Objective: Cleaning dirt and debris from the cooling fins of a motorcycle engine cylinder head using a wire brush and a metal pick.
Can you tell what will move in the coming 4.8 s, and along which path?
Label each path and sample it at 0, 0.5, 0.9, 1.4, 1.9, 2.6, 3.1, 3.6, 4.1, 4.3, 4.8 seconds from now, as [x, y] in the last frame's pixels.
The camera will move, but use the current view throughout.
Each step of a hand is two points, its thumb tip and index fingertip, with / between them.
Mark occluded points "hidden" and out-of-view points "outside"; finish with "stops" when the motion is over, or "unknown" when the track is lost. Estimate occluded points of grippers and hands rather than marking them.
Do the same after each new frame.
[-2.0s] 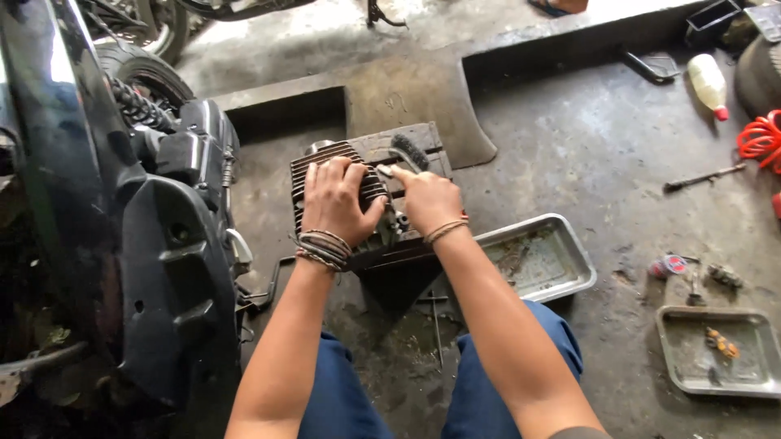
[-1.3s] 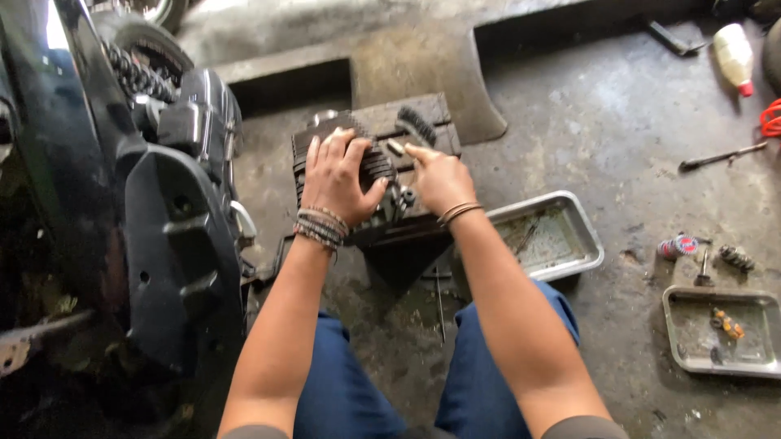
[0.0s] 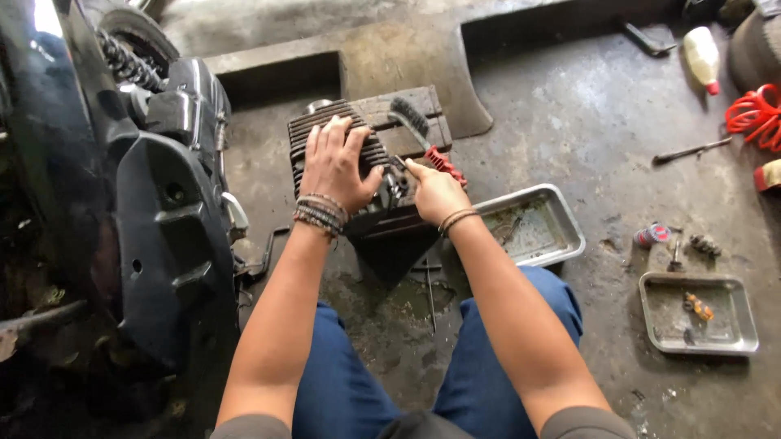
small pale-handled brush: [404, 166] [396, 151] [401, 149] [403, 166] [426, 164] [424, 178] [423, 178] [416, 187] [425, 162] [420, 188] [400, 211]
left hand: [378, 167]/[368, 132] [382, 171]/[370, 132] [381, 172]/[369, 132] [380, 171]/[369, 131] [364, 153]/[346, 120] [327, 132]/[316, 113] [326, 134]/[312, 117] [330, 135]/[315, 116] stops
right hand: [421, 179]/[405, 163] [414, 170]/[398, 150] [424, 168]/[404, 151] [428, 181]/[411, 172] [453, 165]/[439, 162] [447, 180]/[441, 180] [448, 178]/[439, 178] [442, 199]/[424, 188] [444, 177]/[421, 161] [428, 191]/[416, 182] [405, 221]/[406, 209]

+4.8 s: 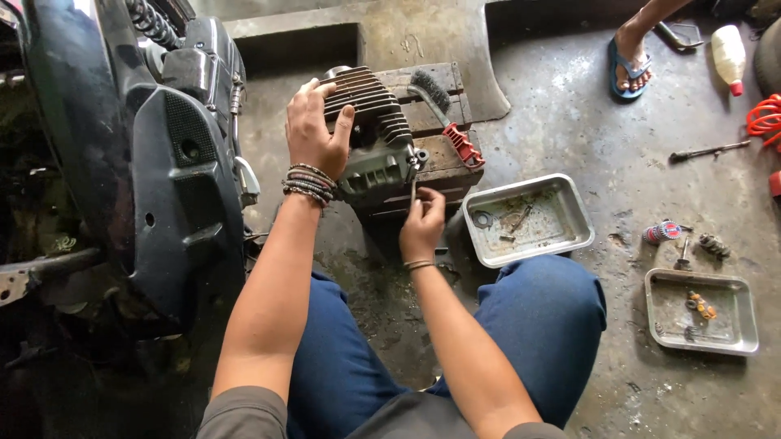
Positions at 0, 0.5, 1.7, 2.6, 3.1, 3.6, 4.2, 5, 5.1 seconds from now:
small pale-handled brush: [414, 193] [420, 187] [415, 183] [419, 189] [425, 174] [418, 196] [421, 180] [420, 193] [407, 177]
left hand: [352, 107]/[335, 87] [352, 106]/[334, 85] [418, 148]/[412, 115] [397, 134]/[388, 97] [375, 112]/[361, 86] [349, 100]/[337, 79] [354, 105]/[341, 85] stops
right hand: [418, 203]/[420, 191] [418, 203]/[416, 198] [417, 194]/[409, 188] [414, 208]/[408, 205] [431, 186]/[421, 191] [422, 215]/[412, 218] [441, 190]/[438, 193] [445, 184]/[446, 188] [429, 171]/[433, 182]

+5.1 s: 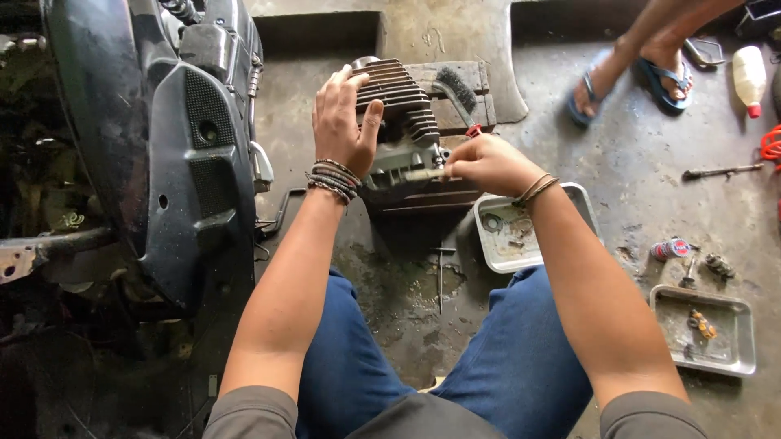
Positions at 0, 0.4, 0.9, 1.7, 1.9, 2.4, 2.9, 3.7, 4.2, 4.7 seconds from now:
finned engine cylinder head: [390, 127] [393, 125] [394, 129] [390, 131] [391, 130] [387, 132] [387, 138] [392, 136] [390, 144] [389, 143]
small pale-handled brush: [428, 174] [425, 167] [415, 169] [406, 203] [409, 193] [388, 184] [391, 200] [417, 150] [403, 154] [410, 153]
left hand: [380, 100]/[368, 79] [379, 100]/[369, 77] [361, 102]/[361, 77] [322, 89]/[332, 79] [318, 91]/[327, 79] [335, 94]/[330, 85] [335, 101]/[332, 94] [302, 101]/[321, 99] [323, 108]/[329, 105] [325, 105]/[334, 102]
right hand: [452, 171]/[453, 182] [447, 164]/[451, 169] [436, 169]/[442, 169] [426, 197]/[441, 202] [414, 189]/[423, 189] [398, 159]/[400, 144] [399, 186]/[390, 162] [442, 147]/[457, 137] [422, 162]/[424, 152] [446, 157]/[438, 158]

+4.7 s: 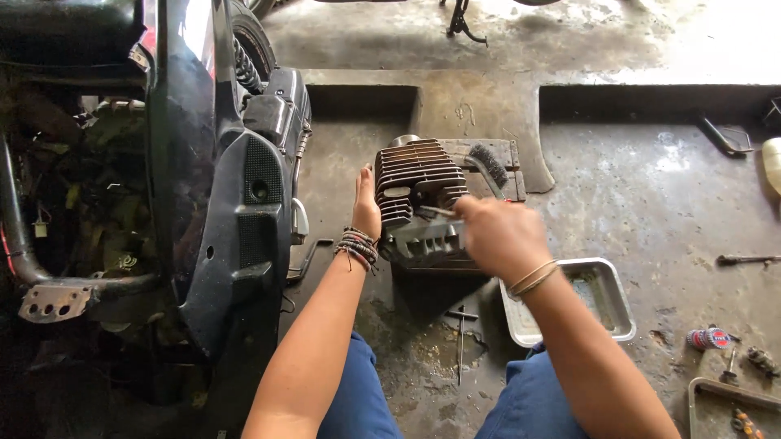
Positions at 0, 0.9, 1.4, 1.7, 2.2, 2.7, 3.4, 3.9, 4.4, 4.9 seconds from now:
finned engine cylinder head: [421, 200] [423, 190] [420, 188] stops
small pale-handled brush: [442, 212] [434, 163] [404, 174] [475, 147] [491, 188] stops
T-handle metal pick: [460, 341] [460, 341] [460, 341] [460, 341] [460, 341] [460, 341] [468, 325] [463, 299] [445, 267] [469, 240]
left hand: [366, 165]/[373, 160] [355, 170]/[369, 156] [357, 168]/[369, 155] [358, 168]/[370, 153] [485, 208]/[487, 189] [463, 283]/[452, 281] [454, 276]/[447, 276] [466, 271]/[460, 268] [445, 258]/[442, 255] [443, 244]/[451, 247]
right hand: [474, 218]/[467, 217] [463, 148]/[458, 151] [439, 170]/[426, 170] [510, 154]/[495, 146] [502, 199]/[502, 179] [482, 280]/[487, 282] [467, 318]/[472, 319] [454, 305]/[458, 305] [433, 258]/[435, 257] [444, 225]/[452, 221]

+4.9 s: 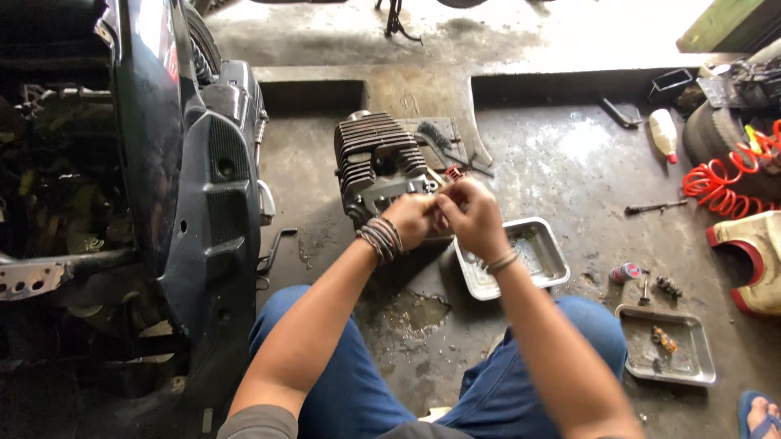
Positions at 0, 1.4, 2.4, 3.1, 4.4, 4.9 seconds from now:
finned engine cylinder head: [379, 171] [419, 175] [429, 178] [426, 174] stops
T-handle metal pick: [464, 171] [469, 117] [466, 127] [467, 118] [470, 109] [476, 110]
left hand: [435, 216]/[441, 219] [393, 167]/[382, 145] [398, 164]/[386, 149] [393, 161]/[390, 144] stops
right hand: [436, 197]/[442, 195] [429, 139]/[419, 142] [422, 151]/[411, 148] [427, 143]/[416, 140] [431, 139]/[421, 137] [433, 138]/[424, 135]

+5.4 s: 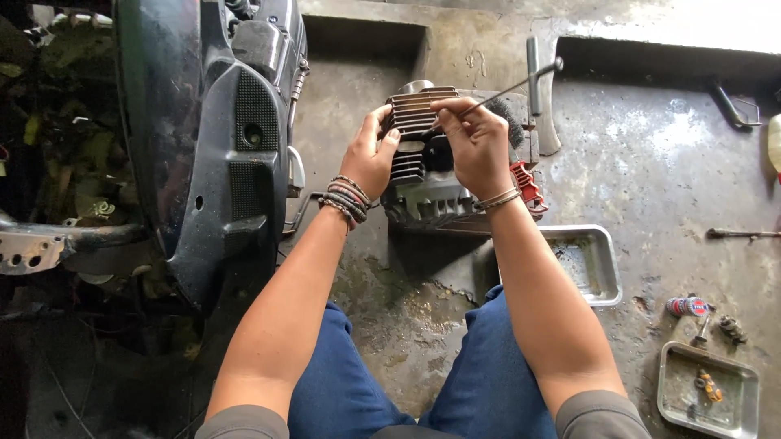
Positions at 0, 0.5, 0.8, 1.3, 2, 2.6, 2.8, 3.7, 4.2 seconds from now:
T-handle metal pick: [498, 95] [500, 85] [498, 84] [499, 83] [487, 81] [469, 85] [475, 89] [501, 74] [513, 79]
right hand: [441, 112]/[430, 108] [449, 103]/[437, 103] [451, 103]/[439, 103] [444, 106]/[434, 107] [439, 109]/[431, 108] [428, 112]/[420, 112] [425, 115]/[417, 113] [444, 106]/[436, 104] [454, 102]/[451, 97]

